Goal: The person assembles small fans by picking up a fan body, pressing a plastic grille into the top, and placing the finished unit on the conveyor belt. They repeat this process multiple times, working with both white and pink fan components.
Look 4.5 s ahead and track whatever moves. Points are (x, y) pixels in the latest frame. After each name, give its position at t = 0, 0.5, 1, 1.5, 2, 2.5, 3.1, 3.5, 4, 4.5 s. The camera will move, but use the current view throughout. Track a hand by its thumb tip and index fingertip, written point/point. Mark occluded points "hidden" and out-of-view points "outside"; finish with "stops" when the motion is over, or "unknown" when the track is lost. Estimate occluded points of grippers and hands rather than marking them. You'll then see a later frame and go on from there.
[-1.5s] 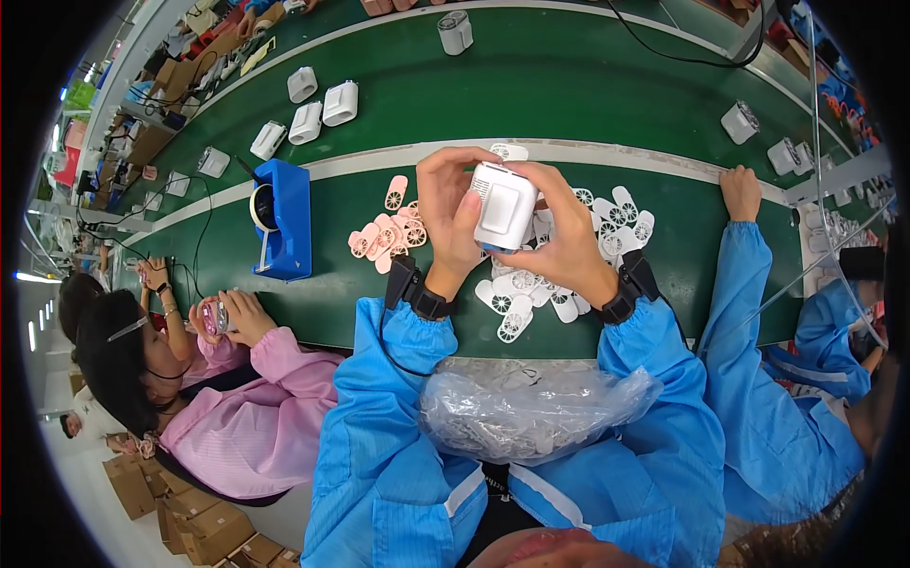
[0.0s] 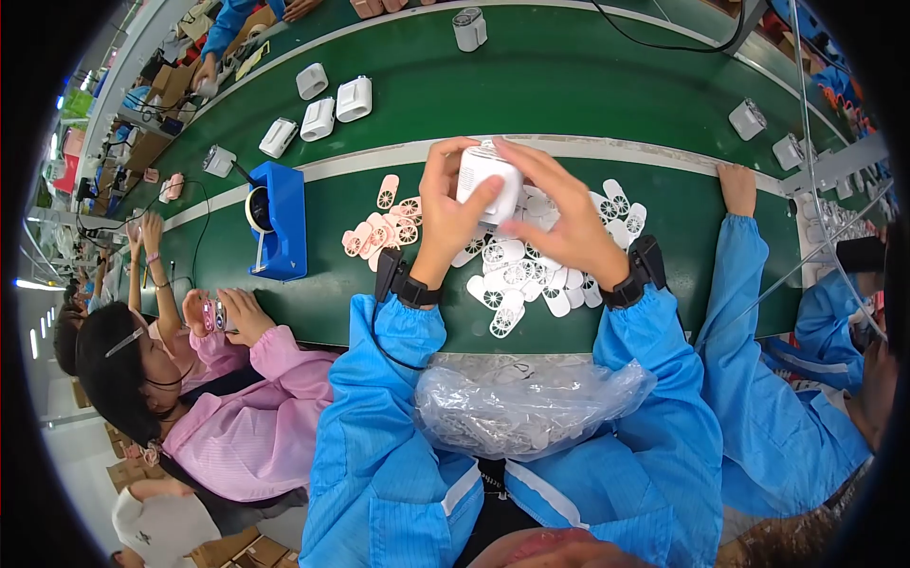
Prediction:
white fan body: (488, 183) (483, 208) (483, 217) (483, 219) (507, 181) (515, 175) (578, 100) (608, 84) (619, 91) (619, 91)
left hand: (507, 185)/(478, 147) (437, 190)/(444, 159) (443, 211)/(435, 169) (440, 217)/(432, 182) (497, 188)/(480, 148) (514, 199)/(496, 166) (508, 187)/(503, 152) (523, 193)/(516, 163) (533, 218)/(523, 174) (545, 219)/(536, 176)
right hand: (501, 217)/(502, 158) (479, 250)/(497, 167) (483, 254)/(493, 177) (480, 259)/(493, 180) (507, 205)/(516, 149) (510, 180)/(519, 154) (552, 107)/(593, 88) (585, 87)/(613, 64) (616, 147)/(647, 121) (583, 214)/(590, 185)

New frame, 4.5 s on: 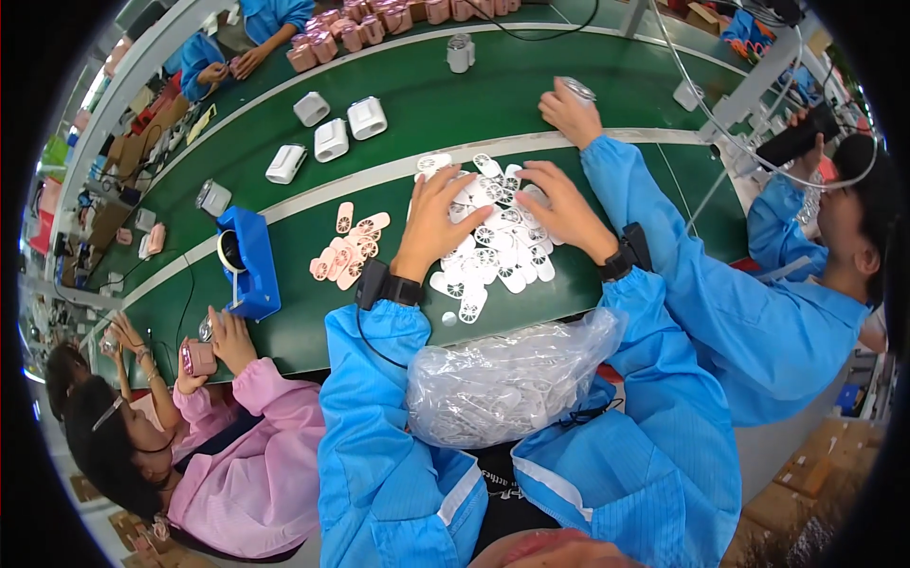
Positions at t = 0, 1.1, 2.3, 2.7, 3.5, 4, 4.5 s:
white fan body: (367, 118) (386, 116) (490, 123) (489, 160) (471, 168) stops
white plastic grille: hidden (530, 148) (523, 125) (479, 168) (476, 177) (478, 176) hidden
left hand: (487, 212)/(472, 177) (369, 129)/(394, 121) (483, 158)/(468, 115) (488, 211)/(461, 158) (491, 222)/(462, 165) (491, 223)/(463, 164) (476, 202)/(445, 161)
right hand: (519, 198)/(520, 173) (527, 146)/(529, 142) (526, 127)/(521, 121) (496, 173)/(487, 154) (492, 189)/(482, 168) (493, 190)/(482, 170) (477, 216)/(466, 163)

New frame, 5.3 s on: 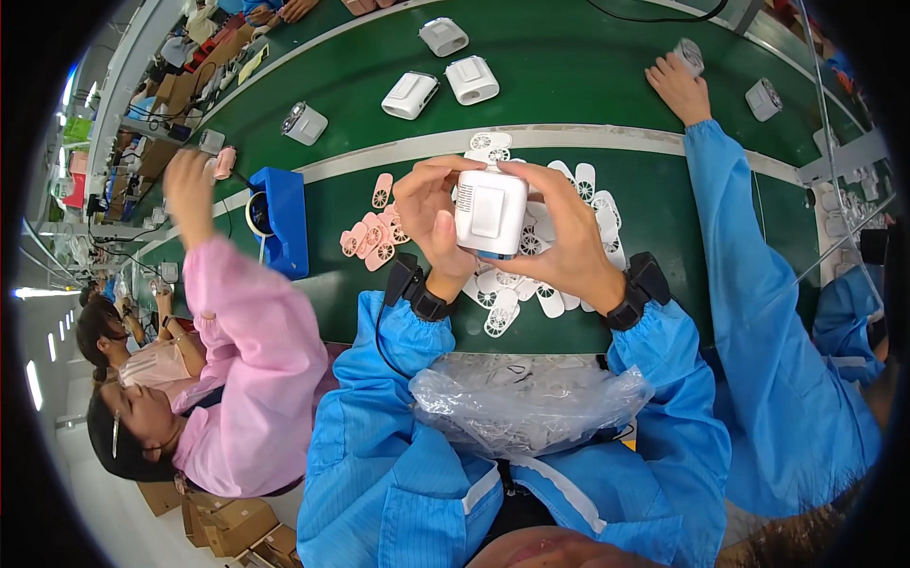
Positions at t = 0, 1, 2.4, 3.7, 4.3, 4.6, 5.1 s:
white fan body: (489, 212) (608, 68) (750, 91) stops
white fan body: (471, 80) (471, 80) (491, 163) (520, 199) (521, 194) (520, 196) (508, 196)
white plastic grille: hidden hidden (609, 216) (536, 180) (534, 175) (535, 177) hidden
left hand: (444, 212)/(448, 172) (503, 161)/(485, 141) (517, 160)/(490, 139) (546, 229)/(525, 161) (542, 230)/(520, 157) (541, 230)/(518, 157) (525, 201)/(492, 152)
right hand: (497, 256)/(506, 174) (593, 84)/(612, 55) (597, 225)/(610, 203) (545, 179)/(546, 165) (552, 195)/(544, 169) (553, 198)/(545, 174) (521, 234)/(524, 163)

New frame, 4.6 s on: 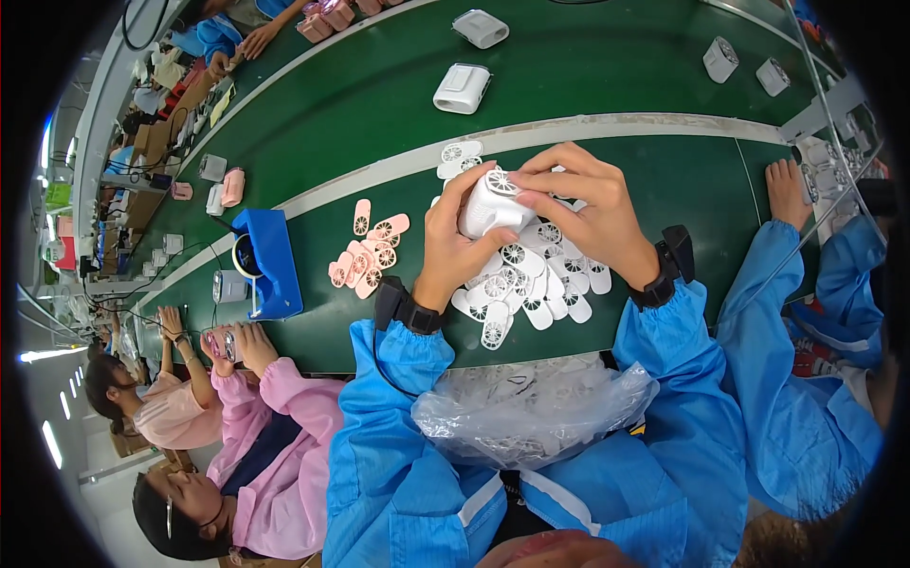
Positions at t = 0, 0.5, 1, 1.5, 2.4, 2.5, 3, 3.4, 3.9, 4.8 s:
white fan body: (493, 206) (479, 211) (464, 242) (459, 241) (469, 191) (470, 188) (430, 71) (440, 82) stops
white fan body: (481, 28) (481, 28) (481, 28) (481, 28) (481, 28) (481, 28) (526, 15) (518, 16) (429, 186) (440, 197)
left hand: (522, 235)/(488, 165) (501, 209)/(462, 163) (436, 229)/(426, 199) (437, 219)/(420, 202) (510, 191)/(468, 140) (509, 185)/(468, 135) (488, 94)/(441, 70) (463, 80)/(401, 48) (447, 163)/(463, 146) (479, 182)/(457, 146)
right hand: (529, 202)/(516, 178) (502, 243)/(492, 171) (481, 274)/(479, 191) (485, 269)/(483, 189) (490, 174)/(502, 151) (481, 178)/(494, 157) (522, 30)/(555, 10) (528, 30)/(549, 21) (558, 176)/(547, 142) (588, 194)/(592, 173)

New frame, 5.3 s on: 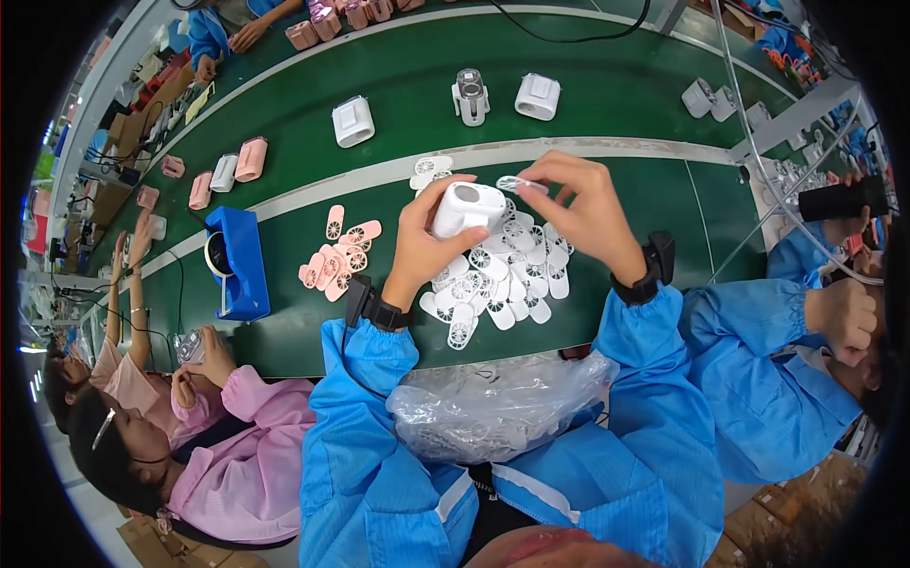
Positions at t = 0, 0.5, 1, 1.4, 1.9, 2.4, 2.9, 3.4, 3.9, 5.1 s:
white fan body: (468, 210) (460, 205) (472, 211) (470, 218) (455, 223) (454, 229) (460, 225) (473, 98) (477, 91) (515, 91)
white fan body: (353, 121) (353, 121) (353, 121) (353, 121) (353, 121) (353, 121) (353, 121) (353, 121) (353, 121) (402, 188)
white plastic grille: (520, 185) (483, 207) (492, 199) (488, 203) hidden hidden hidden hidden hidden hidden
left hand: (484, 226)/(467, 176) (486, 234)/(469, 177) (495, 245)/(480, 185) (492, 241)/(473, 187) (419, 208)/(421, 180) (410, 223)/(414, 192) (427, 205)/(428, 177) (422, 174)/(418, 156) (435, 164)/(428, 158) (432, 176)/(406, 147)
right hand: (526, 190)/(523, 179) (500, 224)/(481, 202) (502, 222)/(487, 194) (501, 232)/(485, 196) (467, 270)/(470, 188) (466, 279)/(466, 198) (466, 261)/(466, 189) (471, 85)/(483, 102) (469, 79)/(498, 85) (432, 153)/(440, 130)

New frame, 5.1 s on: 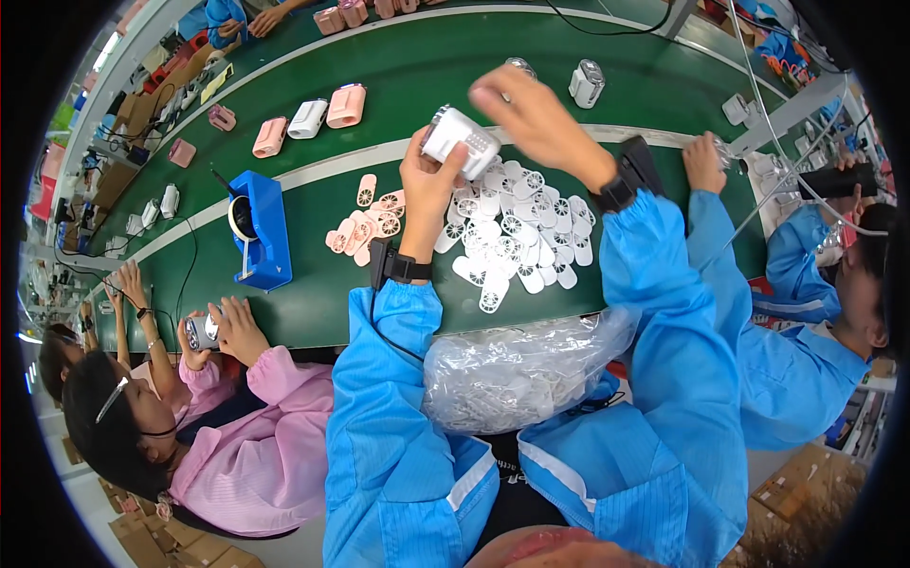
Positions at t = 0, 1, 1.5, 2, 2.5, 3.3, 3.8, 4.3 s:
white fan body: (459, 143) (468, 153) (516, 171) (518, 178) (510, 175) (512, 169) (511, 169) (505, 169)
white plastic grille: hidden (524, 193) (530, 143) (533, 154) (522, 157) (515, 162) (516, 163) hidden
left hand: (468, 149)/(441, 124) (469, 162)/(453, 144) (517, 200)/(495, 154) (524, 210)/(507, 160) (522, 209)/(498, 158) (523, 208)/(504, 149) (525, 206)/(498, 146) (503, 171)/(480, 144)
right hand: (473, 125)/(478, 108) (521, 190)/(522, 179) (532, 151)/(532, 114) (528, 163)/(525, 131) (525, 167)/(516, 146) (529, 179)/(517, 158) (531, 180)/(517, 158) (499, 213)/(502, 145)

